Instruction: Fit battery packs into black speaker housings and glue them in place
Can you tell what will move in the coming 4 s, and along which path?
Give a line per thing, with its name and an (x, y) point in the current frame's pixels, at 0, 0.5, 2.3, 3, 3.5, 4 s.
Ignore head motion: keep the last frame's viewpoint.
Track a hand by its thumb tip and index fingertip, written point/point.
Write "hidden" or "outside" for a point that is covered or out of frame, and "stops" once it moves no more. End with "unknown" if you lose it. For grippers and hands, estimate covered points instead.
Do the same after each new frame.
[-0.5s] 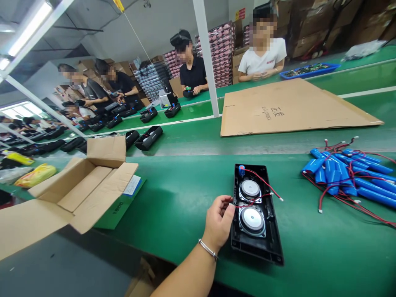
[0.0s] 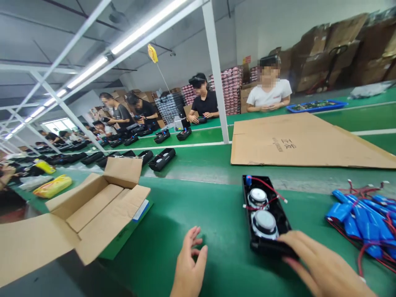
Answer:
black speaker housing: (265, 214) (251, 122) stops
black speaker housing: (162, 159) (162, 159) (272, 278) (268, 264) stops
blue battery pack: hidden hidden (372, 186) (279, 201) (249, 207) (249, 207)
left hand: (205, 245)/(198, 230) (185, 191)/(179, 182) (253, 255)/(252, 262) (248, 233)/(244, 214) stops
right hand: (285, 250)/(275, 238) (223, 176)/(225, 169) (362, 194)/(354, 182) (275, 205)/(276, 183) (249, 201)/(246, 197) (250, 201)/(247, 197)

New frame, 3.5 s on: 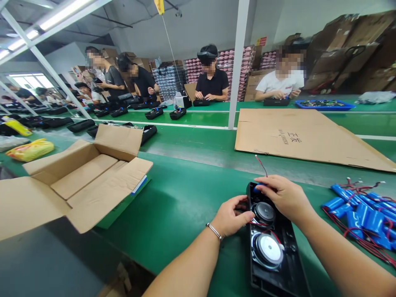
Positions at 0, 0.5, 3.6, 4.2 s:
right hand: (260, 185)/(255, 181) (260, 185)/(255, 181) (268, 181)/(280, 161) (265, 183)/(276, 164)

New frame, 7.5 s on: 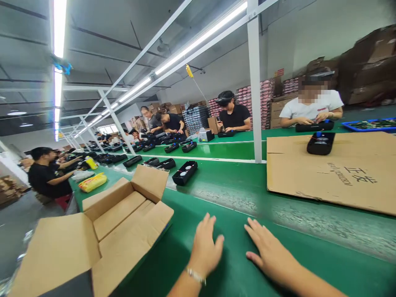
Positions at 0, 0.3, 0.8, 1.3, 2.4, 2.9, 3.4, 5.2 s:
black speaker housing: (185, 172) (188, 170) (197, 169) outside hidden hidden hidden outside
blue battery pack: hidden hidden hidden hidden outside outside outside (327, 290)
left hand: (216, 238)/(212, 219) (194, 186)/(187, 177) (195, 175)/(193, 174) (246, 268)/(255, 276) outside/(296, 268) outside/(298, 268) outside/(302, 267) outside/(313, 282)
right hand: (250, 246)/(244, 222) (247, 248)/(243, 225) (243, 250)/(242, 227) outside outside unknown

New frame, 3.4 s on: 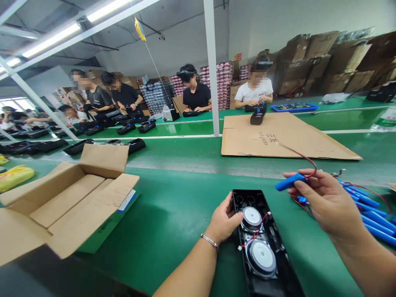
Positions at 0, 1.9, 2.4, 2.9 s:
black speaker housing: (263, 243) (251, 231) (256, 239) (255, 238)
blue battery pack: (291, 181) (242, 197) stops
left hand: (245, 214)/(233, 192) (252, 234)/(237, 196) (247, 228)/(235, 196) (247, 228)/(236, 195)

